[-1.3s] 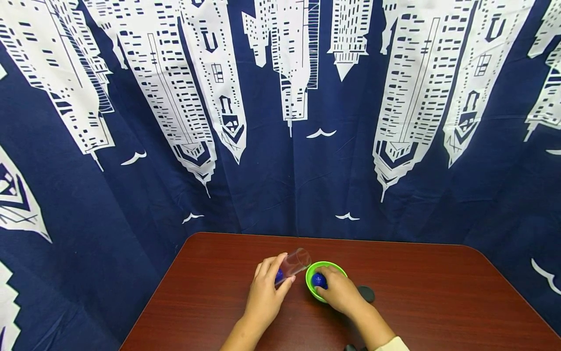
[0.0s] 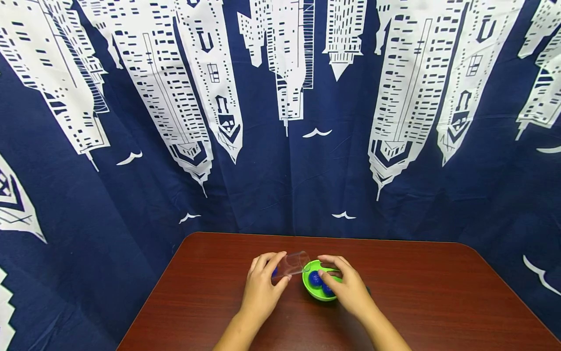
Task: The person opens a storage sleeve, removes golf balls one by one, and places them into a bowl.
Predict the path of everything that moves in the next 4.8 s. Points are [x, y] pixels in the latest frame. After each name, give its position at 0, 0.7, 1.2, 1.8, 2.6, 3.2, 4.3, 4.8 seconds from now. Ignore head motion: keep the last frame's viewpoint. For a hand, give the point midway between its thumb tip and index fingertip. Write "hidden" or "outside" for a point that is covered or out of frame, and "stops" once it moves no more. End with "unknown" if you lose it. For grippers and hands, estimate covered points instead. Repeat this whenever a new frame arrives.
blue golf ball: [273, 272] [270, 265] [273, 266] [276, 268] [292, 275] [307, 280] [309, 278] [310, 276]
right hand: [323, 265] [315, 270] [317, 272] [317, 275] [314, 279] [315, 280] [318, 278] [319, 276]

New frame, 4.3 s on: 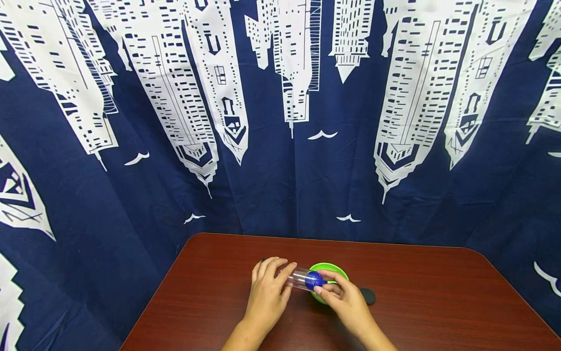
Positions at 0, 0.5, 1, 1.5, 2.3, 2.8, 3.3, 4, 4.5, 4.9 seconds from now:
clear plastic sleeve: [294, 277] [294, 276] [292, 277] [290, 270] [283, 269] [284, 274] [284, 277] stops
blue golf ball: [313, 281] [315, 279] [317, 278] [326, 269] [320, 278] [319, 284] stops
right hand: [322, 281] [324, 279] [326, 277] [333, 269] [325, 278] [322, 283] stops

